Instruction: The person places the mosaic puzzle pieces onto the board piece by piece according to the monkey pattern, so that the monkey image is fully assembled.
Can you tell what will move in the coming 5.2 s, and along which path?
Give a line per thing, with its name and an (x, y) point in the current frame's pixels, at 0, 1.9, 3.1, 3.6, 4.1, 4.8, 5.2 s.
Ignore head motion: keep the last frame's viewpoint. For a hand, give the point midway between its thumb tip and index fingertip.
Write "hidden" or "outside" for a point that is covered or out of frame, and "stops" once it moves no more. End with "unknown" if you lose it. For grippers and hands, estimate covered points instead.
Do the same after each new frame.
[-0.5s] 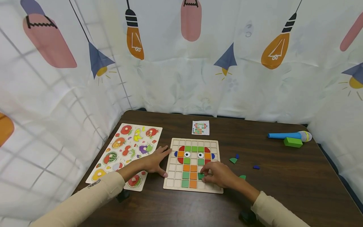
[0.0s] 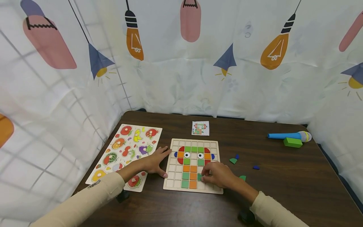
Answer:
light green square tile: hidden (242, 185) (242, 188) (240, 185) (203, 171) (179, 175) (178, 175)
right hand: (196, 180) (238, 188) (236, 192) (228, 188) (192, 177) (172, 179) (173, 179)

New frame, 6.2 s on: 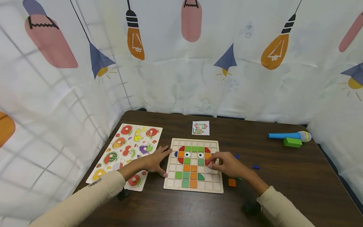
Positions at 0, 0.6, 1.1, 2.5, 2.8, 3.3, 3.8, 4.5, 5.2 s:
green quarter-circle tile: (233, 160) (234, 160) (234, 161) (179, 167) stops
right hand: (203, 167) (228, 163) (229, 163) (172, 168) (171, 171) (174, 170) (182, 165) (223, 184) (221, 182)

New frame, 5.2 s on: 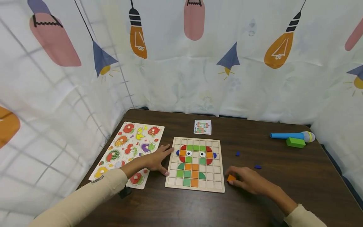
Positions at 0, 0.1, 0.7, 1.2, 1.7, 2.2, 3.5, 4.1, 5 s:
orange square tile: (231, 178) (226, 175) (183, 179) (179, 182) stops
green quarter-circle tile: (241, 177) (241, 177) (241, 177) (241, 177) (241, 177) (241, 177) (241, 177) (242, 177) (229, 176)
right hand: (222, 181) (217, 179) (176, 183) (173, 186) (174, 175) (176, 171) (236, 177) (236, 180) (217, 181)

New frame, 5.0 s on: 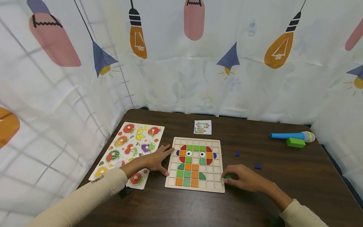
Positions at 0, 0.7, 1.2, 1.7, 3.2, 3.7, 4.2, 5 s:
green quarter-circle tile: (229, 177) (205, 175) (196, 173) (193, 177) (172, 180) stops
right hand: (217, 182) (196, 180) (186, 179) (184, 182) (167, 184) (170, 181) (217, 157) (233, 155)

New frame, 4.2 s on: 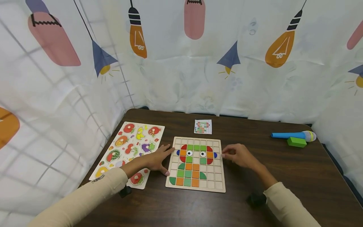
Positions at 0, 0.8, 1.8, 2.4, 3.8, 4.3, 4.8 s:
blue semicircle tile: (238, 153) (239, 153) (185, 165) (171, 171) stops
right hand: (217, 157) (234, 154) (178, 170) (164, 174) (193, 159) (246, 160) (255, 167)

